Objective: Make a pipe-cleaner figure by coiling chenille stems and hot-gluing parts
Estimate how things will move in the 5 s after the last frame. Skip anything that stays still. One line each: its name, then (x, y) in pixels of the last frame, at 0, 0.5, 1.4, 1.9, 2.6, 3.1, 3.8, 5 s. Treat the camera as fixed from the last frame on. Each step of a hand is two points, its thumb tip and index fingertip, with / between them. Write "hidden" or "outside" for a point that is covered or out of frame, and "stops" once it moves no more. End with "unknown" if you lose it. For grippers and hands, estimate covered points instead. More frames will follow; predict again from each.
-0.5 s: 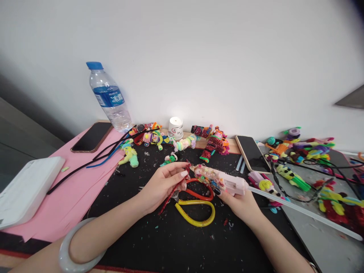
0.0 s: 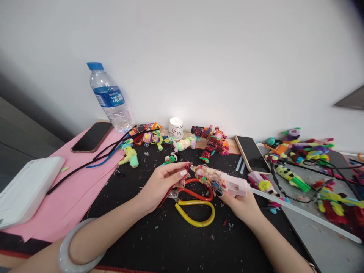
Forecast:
red glitter pipe cleaner piece: (177, 180) (179, 184) (181, 184) (182, 184) (181, 184) (181, 184) (182, 186) (185, 188)
pink hot glue gun: (224, 182) (223, 180) (223, 179) (221, 180) (218, 184) (221, 181) (224, 178) (233, 167)
right hand: (215, 189)/(212, 182) (214, 187)/(210, 185) (216, 186)/(211, 188) (216, 189)/(210, 188) (214, 190)/(210, 188) (216, 188)/(210, 188) (217, 184)/(212, 182) (216, 184)/(212, 171)

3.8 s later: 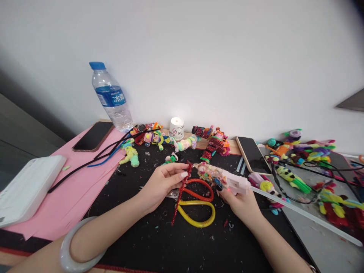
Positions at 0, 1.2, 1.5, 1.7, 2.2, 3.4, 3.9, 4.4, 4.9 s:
red glitter pipe cleaner piece: (183, 186) (186, 188) (191, 192) (196, 191) (198, 195) (206, 201) (206, 199) (204, 195) (204, 199)
pink hot glue gun: (225, 179) (234, 167) stops
left hand: (188, 173)/(189, 167) (189, 173)/(189, 168) (193, 177)/(192, 173) (192, 176)/(190, 172) (194, 181)/(193, 177) (201, 211)/(203, 208) (201, 209)/(203, 207) (201, 202)/(195, 198) (200, 207)/(197, 205)
right hand: (218, 185)/(212, 183) (217, 185)/(213, 172) (194, 211)/(185, 203) (204, 204)/(194, 199) (207, 204)/(203, 203) (212, 197)/(208, 202) (210, 195)/(205, 200) (208, 191)/(202, 194) (205, 195)/(202, 200)

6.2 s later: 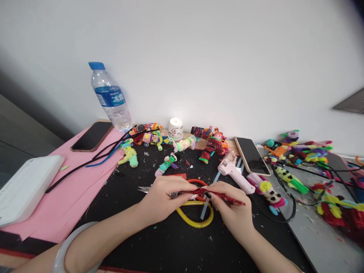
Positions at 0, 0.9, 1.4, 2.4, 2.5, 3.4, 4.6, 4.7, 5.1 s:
red glitter pipe cleaner piece: (204, 192) (203, 188) (203, 189) (203, 188) (203, 188) (203, 187) (199, 181) (198, 185) (192, 180)
left hand: (193, 194)/(200, 191) (192, 192)/(198, 187) (192, 190)/(196, 192) (191, 189)/(195, 187) (191, 189)/(195, 188) (189, 188)/(195, 188) (191, 181)/(192, 170) (192, 181)/(192, 173) (184, 169)/(183, 169)
right hand: (209, 192)/(205, 192) (206, 192)/(201, 189) (204, 192)/(200, 190) (205, 191)/(200, 189) (205, 191)/(200, 189) (206, 189)/(202, 189) (207, 190)/(203, 192) (204, 194)/(201, 197) (228, 175)/(227, 160)

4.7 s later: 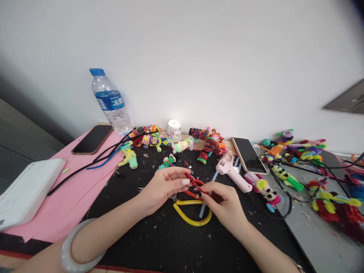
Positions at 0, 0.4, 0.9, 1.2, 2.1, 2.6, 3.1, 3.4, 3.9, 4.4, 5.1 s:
red glitter pipe cleaner piece: (196, 184) (190, 180) (178, 177) (176, 177) (175, 185) (176, 186) (174, 187) (174, 187) (174, 187) (175, 187) (174, 183)
pink hot glue gun: (229, 168) (227, 166) (228, 167) (238, 159) (215, 183) (213, 184) (214, 182) (214, 181) (214, 180) (215, 180) (236, 157)
left hand: (190, 180)/(190, 172) (182, 169)/(181, 169) (179, 166)/(184, 161) (179, 165)/(184, 161) (182, 167)/(183, 168) (182, 168)/(183, 169) (183, 168)/(185, 169) (183, 168)/(185, 170) (184, 169)/(186, 170) (185, 169)/(187, 170) (182, 167)/(184, 169)
right hand: (202, 193)/(199, 196) (225, 174)/(224, 160) (229, 175)/(235, 164) (236, 169)/(237, 165) (210, 192)/(203, 183) (209, 192)/(201, 185) (209, 191)/(201, 182) (209, 190)/(202, 188) (210, 189)/(204, 187) (211, 189)/(210, 196) (231, 166)/(233, 157)

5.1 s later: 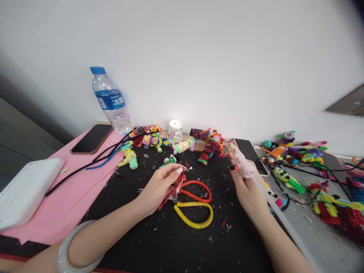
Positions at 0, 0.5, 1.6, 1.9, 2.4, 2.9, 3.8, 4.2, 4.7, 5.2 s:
red glitter pipe cleaner piece: (175, 184) (179, 185) (201, 194) (201, 196) (203, 201) (202, 199) (201, 201) (201, 202) (199, 206) (197, 213)
pink hot glue gun: (238, 159) (230, 165) (232, 168) stops
left hand: (184, 168)/(186, 171) (183, 168)/(183, 170) (195, 187)/(193, 182) (196, 191)/(195, 188) (197, 198)/(195, 193) (197, 192)/(195, 190) (197, 204)/(196, 202) (196, 204)/(195, 204) (196, 209)/(196, 209) (197, 219)/(196, 218)
right hand: (233, 168)/(234, 159) (233, 172)/(237, 161) (207, 204)/(200, 204) (206, 205)/(200, 206) (211, 210)/(206, 213) (209, 208)/(201, 210) (213, 202)/(209, 215) (213, 201)/(209, 214) (211, 203)/(208, 216) (208, 206)/(213, 221)

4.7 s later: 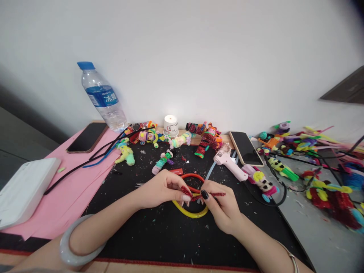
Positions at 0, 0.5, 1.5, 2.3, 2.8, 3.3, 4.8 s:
red glitter pipe cleaner piece: (195, 196) (193, 203) (188, 224) (186, 226) (188, 221) (202, 186) (191, 171)
left hand: (191, 199)/(192, 200) (192, 209)/(192, 207) (191, 242)/(188, 243) (189, 247)/(185, 246) (188, 236)/(186, 234) (197, 203)/(193, 195) (187, 173)/(184, 171)
right hand: (206, 193)/(203, 205) (202, 196)/(208, 210) (186, 211)/(192, 224) (181, 214)/(184, 216) (183, 208)/(193, 213) (206, 175)/(213, 187) (231, 159)/(231, 148)

